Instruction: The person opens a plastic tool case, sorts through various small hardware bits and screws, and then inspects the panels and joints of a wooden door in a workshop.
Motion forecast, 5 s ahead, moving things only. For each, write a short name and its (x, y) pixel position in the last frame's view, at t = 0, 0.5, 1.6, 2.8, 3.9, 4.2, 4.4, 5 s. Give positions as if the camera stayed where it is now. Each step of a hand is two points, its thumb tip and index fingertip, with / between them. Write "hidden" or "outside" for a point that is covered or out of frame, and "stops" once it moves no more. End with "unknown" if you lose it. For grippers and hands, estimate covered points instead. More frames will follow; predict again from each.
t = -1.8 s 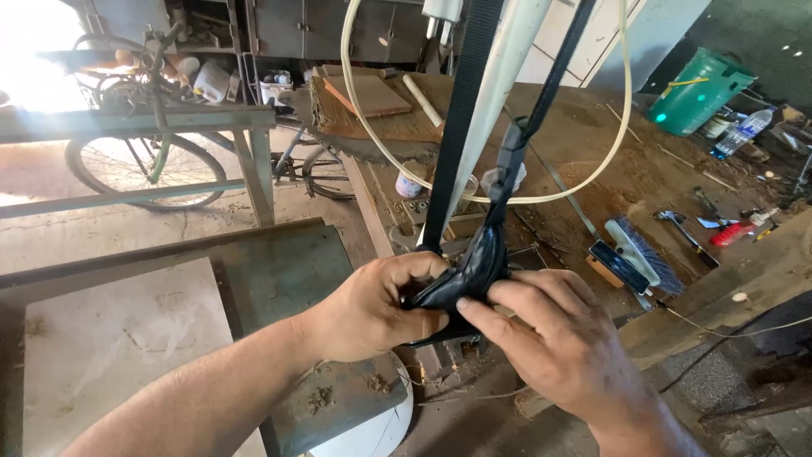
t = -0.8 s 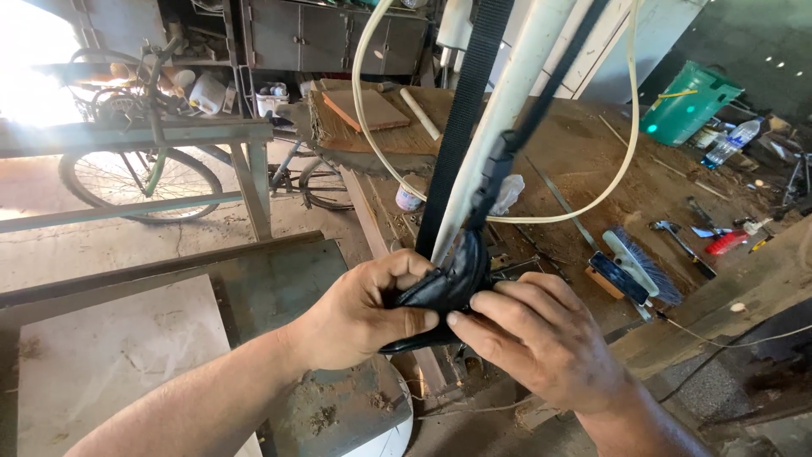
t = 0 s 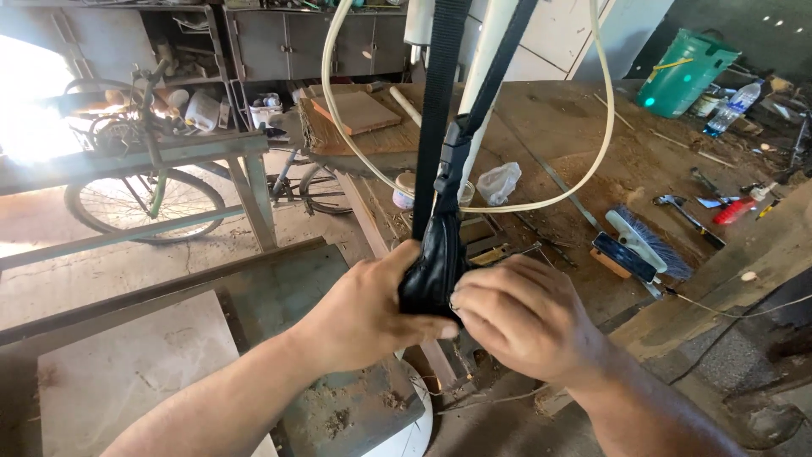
black zippered pouch with strap: (434, 273) (454, 286) (441, 288) (413, 284) (420, 281) (426, 280) (428, 282) (422, 279)
left hand: (451, 331)/(435, 288) (452, 327)/(449, 287) (431, 287)/(440, 271) (396, 301)/(396, 301) (413, 289)/(411, 274) (430, 293)/(421, 280) (433, 296)/(424, 272) (443, 288)/(436, 273)
right hand: (455, 300)/(462, 302) (482, 231)/(491, 234) (465, 283)/(465, 259) (429, 302)/(417, 285) (442, 292)/(429, 267) (447, 279)/(432, 239) (450, 277)/(444, 244) (448, 273)/(449, 261)

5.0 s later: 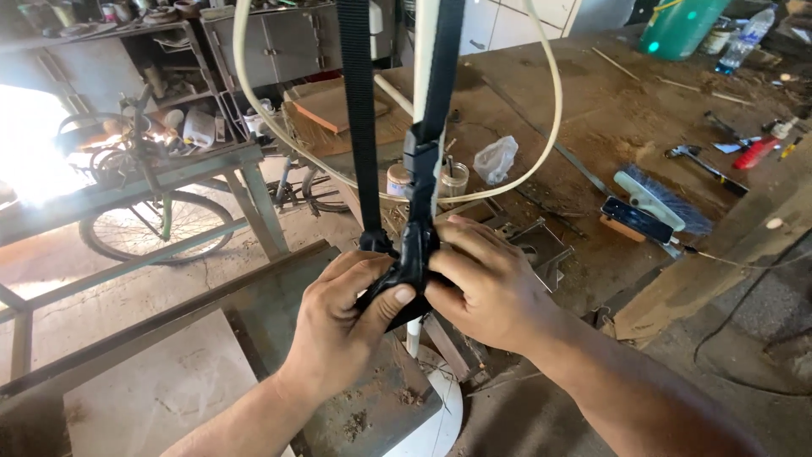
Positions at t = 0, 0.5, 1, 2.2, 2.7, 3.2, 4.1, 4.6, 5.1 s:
black router bit with bearing: hidden (453, 267) (467, 263) (519, 347) (570, 423) outside outside outside outside
left hand: (410, 292)/(405, 276) (413, 294)/(406, 289) (416, 295)/(408, 293) (522, 406)/(502, 356) outside unknown
right hand: (419, 273)/(418, 260) (457, 275)/(452, 262) (487, 263)/(479, 259) (552, 336)/(532, 332) (597, 442)/(594, 436) outside outside outside outside

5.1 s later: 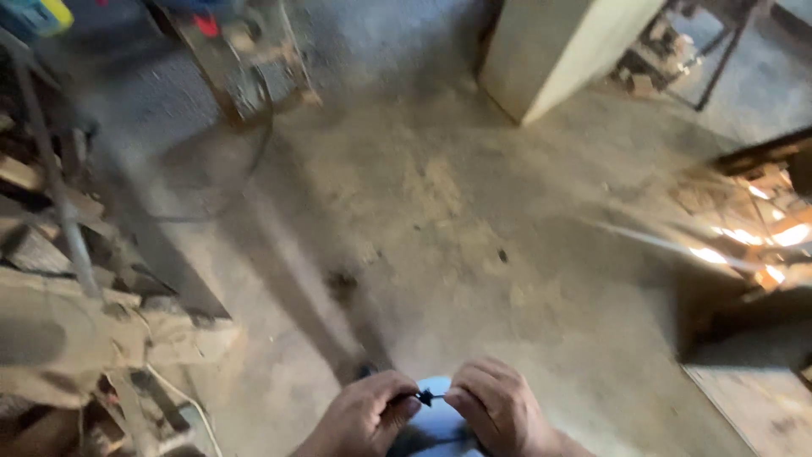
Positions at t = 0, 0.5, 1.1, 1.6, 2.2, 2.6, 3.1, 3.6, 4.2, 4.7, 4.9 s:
black router bit with bearing: (426, 397) (421, 212) (419, 39) outside outside outside outside outside outside outside outside
left hand: (416, 398)/(418, 394) (416, 210)/(414, 214) (416, 35)/(413, 49) outside outside outside outside outside outside outside outside
right hand: (450, 388)/(459, 395) (436, 205)/(442, 217) (427, 30)/(432, 36) outside outside outside outside outside outside outside outside

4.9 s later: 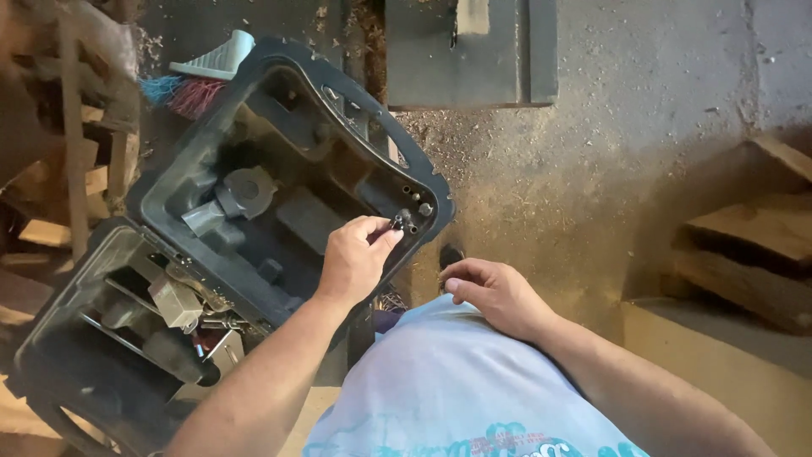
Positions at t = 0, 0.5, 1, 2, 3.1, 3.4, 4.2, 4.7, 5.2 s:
black router bit with bearing: (397, 223) (393, 220) (398, 217) (407, 220) (427, 273) (423, 280) (332, 314) (312, 320) (311, 315)
left hand: (399, 231)/(396, 229) (392, 227)/(393, 228) (394, 224)/(393, 219) (398, 226)/(398, 222) (415, 276)/(420, 272) (413, 285)/(415, 276) (321, 318)/(324, 312) (301, 323)/(311, 314) (300, 322)/(312, 311)
right hand: (451, 284)/(439, 276) (448, 285)/(435, 276) (451, 285)/(440, 276) (449, 276)/(438, 270) (434, 276)/(431, 261) (430, 284)/(425, 268) (390, 228)/(399, 207) (382, 222)/(389, 209) (383, 219)/(393, 208)

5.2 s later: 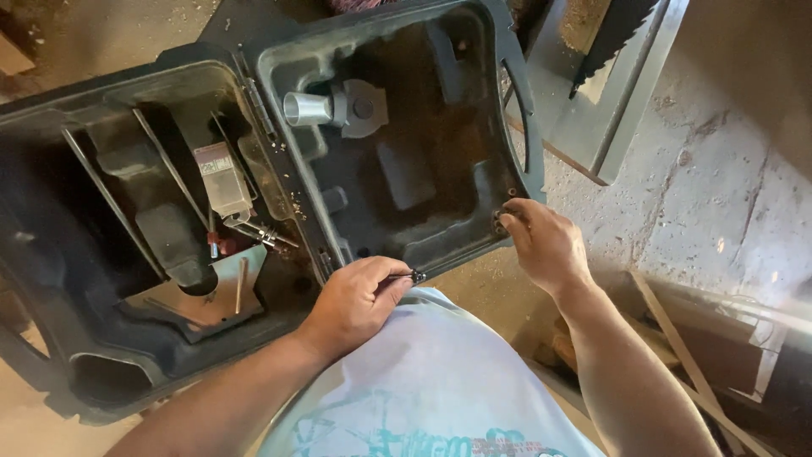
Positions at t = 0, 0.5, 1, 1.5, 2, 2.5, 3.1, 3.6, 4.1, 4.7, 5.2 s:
black router bit with bearing: (416, 275) (417, 274) (418, 266) (476, 310) (508, 317) (518, 325) (514, 316) (512, 309) (509, 304) (477, 305) (437, 299)
dark router bit with steel shank: (504, 220) (517, 224) (507, 263) (497, 301) (519, 311) (523, 313) (516, 302) (511, 297) (508, 293) (491, 308) (534, 325)
left hand: (406, 278)/(412, 271) (407, 276)/(412, 268) (406, 270)/(413, 266) (464, 313)/(468, 301) (494, 320)/(499, 308) (503, 327)/(511, 317) (500, 317)/(505, 309) (498, 313)/(502, 302) (499, 310)/(501, 295) (467, 304)/(470, 299) (430, 298)/(441, 286)
right hand: (505, 217)/(506, 210) (531, 231)/(513, 220) (515, 278)/(505, 252) (500, 309)/(490, 291) (502, 319)/(489, 295) (508, 321)/(503, 299) (502, 314)/(503, 289) (500, 310)/(505, 290) (498, 305)/(502, 287) (482, 321)/(478, 301) (532, 329)/(516, 313)

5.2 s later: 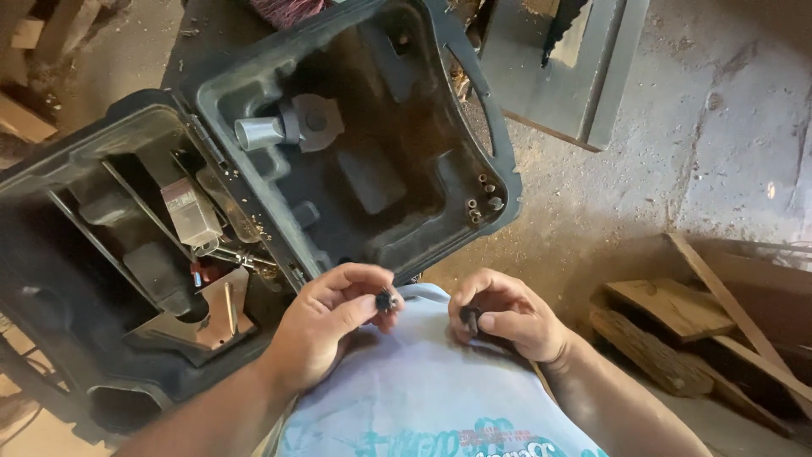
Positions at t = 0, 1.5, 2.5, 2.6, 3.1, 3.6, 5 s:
black router bit with bearing: (384, 301) (332, 340) (282, 365) (281, 363) (306, 358) (309, 332) (314, 327)
dark router bit with steel shank: (471, 319) (417, 309) (366, 335) (367, 333) hidden hidden hidden
left hand: (376, 302)/(388, 288) (339, 344)/(350, 334) (289, 380)/(288, 359) (289, 378)/(287, 358) (316, 375)/(312, 352) (290, 347)/(294, 324) (298, 330)/(302, 321)
right hand: (480, 321)/(464, 306) (416, 310)/(412, 324) (364, 337)/(370, 347) (361, 342)/(367, 349) (344, 349)/(343, 359) (341, 331)/(341, 336) (346, 320)/(344, 324)

